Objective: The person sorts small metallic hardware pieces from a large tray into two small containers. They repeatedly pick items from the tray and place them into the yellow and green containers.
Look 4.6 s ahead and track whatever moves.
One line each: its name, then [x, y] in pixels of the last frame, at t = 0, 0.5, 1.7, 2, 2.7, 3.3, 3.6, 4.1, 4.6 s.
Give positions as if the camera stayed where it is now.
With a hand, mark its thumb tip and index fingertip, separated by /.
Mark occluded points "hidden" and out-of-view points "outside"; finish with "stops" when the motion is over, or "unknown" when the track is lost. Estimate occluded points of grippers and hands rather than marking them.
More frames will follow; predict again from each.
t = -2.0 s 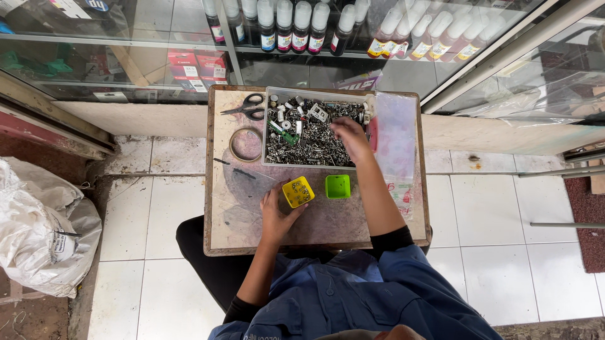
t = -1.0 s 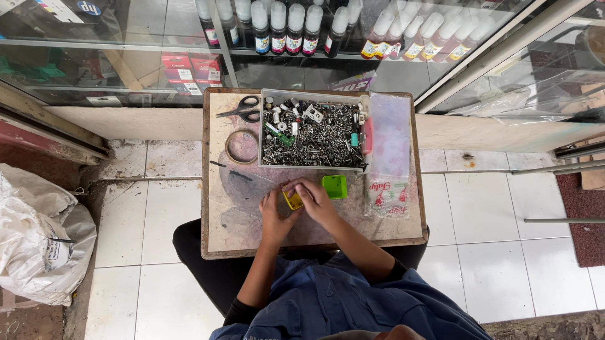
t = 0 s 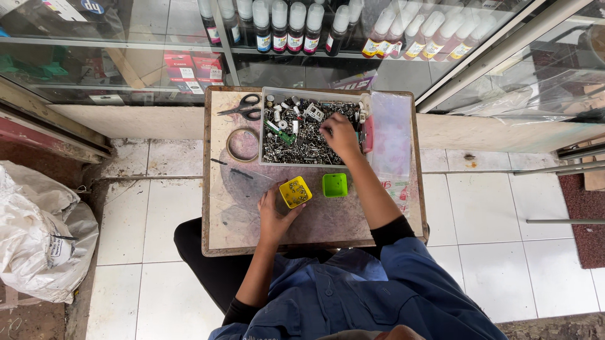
right hand: [321, 130]/[322, 128] [343, 152]/[341, 148] [342, 156]/[340, 152] [341, 146]/[333, 134] [335, 133]/[334, 130] [338, 141]/[339, 138] [339, 133]/[340, 131] [341, 140]/[332, 136] [348, 147]/[336, 146]

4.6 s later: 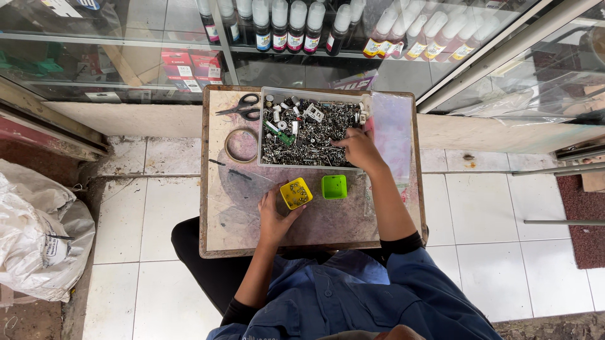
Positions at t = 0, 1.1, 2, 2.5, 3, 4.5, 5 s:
small yellow square container: [296, 193] [300, 191] [294, 180] [291, 170] [290, 171] [290, 172] [303, 183]
left hand: [303, 208]/[284, 185] [306, 206]/[288, 184] [304, 194]/[281, 172] [300, 182]/[278, 162] [298, 186]/[278, 164] [298, 186]/[278, 163] [313, 196]/[293, 174]
right hand: [348, 147]/[336, 147] [333, 147]/[339, 136] [334, 154]/[335, 140] [333, 159]/[337, 145] [337, 138]/[340, 137] [329, 153]/[332, 150] [336, 164]/[330, 158]

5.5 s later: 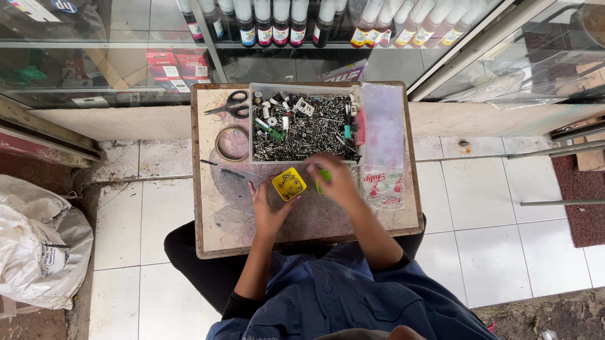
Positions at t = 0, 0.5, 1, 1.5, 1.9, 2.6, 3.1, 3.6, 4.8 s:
small yellow square container: [288, 184] [286, 186] [285, 190] [284, 190] [284, 189] [301, 184] [298, 184] stops
left hand: [298, 197]/[276, 176] [296, 200]/[274, 179] [297, 205]/[274, 184] [295, 204]/[273, 184] [294, 204]/[272, 183] [311, 196]/[291, 173] [309, 198]/[288, 176] [304, 201]/[283, 179] [305, 200]/[283, 176]
right hand: [309, 167]/[305, 161] [333, 160]/[333, 152] [338, 136]/[337, 130] [334, 148]/[335, 144] [336, 138]/[335, 135] [318, 161]/[302, 157] [326, 143]/[320, 138] [320, 141]/[320, 135] [327, 144]/[327, 135]

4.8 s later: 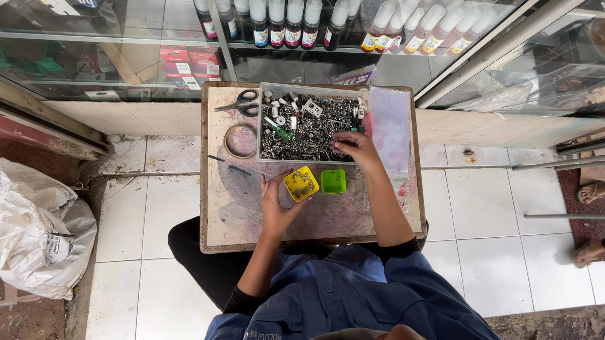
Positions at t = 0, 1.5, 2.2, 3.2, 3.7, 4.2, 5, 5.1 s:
right hand: [333, 144]/[334, 136] [301, 192]/[298, 190] [323, 141]/[322, 137] [314, 183]/[307, 180] [328, 145]/[326, 142] [327, 150]/[328, 145] [329, 145]/[327, 143] [329, 142]/[327, 139]

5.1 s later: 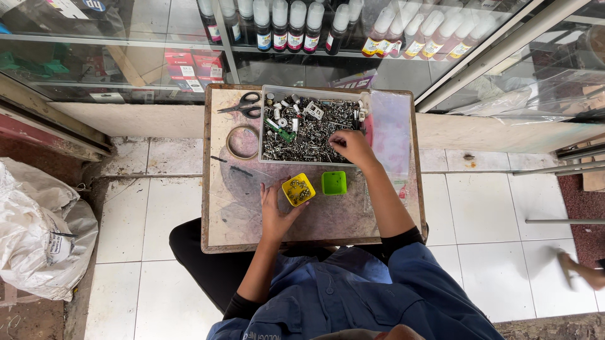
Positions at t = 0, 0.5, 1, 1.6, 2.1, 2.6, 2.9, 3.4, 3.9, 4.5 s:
right hand: [331, 145]/[329, 142] [343, 135]/[340, 131] [348, 131]/[348, 129] [332, 135]/[333, 130] [330, 128]/[332, 124] [339, 145]/[332, 142] [306, 188]/[303, 185] [332, 147]/[329, 143] [326, 146]/[323, 136] [338, 143]/[334, 139]

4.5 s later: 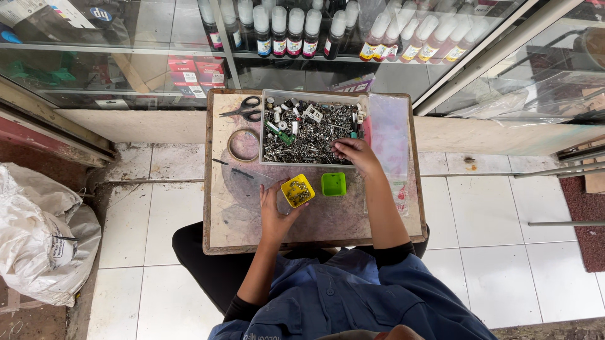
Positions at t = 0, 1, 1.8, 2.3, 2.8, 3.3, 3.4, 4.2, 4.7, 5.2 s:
right hand: [336, 144]/[332, 141] [346, 147]/[338, 137] [331, 139]/[329, 136] [324, 150]/[324, 146] [332, 138]/[331, 138] [335, 135]/[330, 137] [335, 133]/[330, 138] [324, 150]/[327, 145] [329, 135]/[328, 135] [334, 142]/[328, 137]

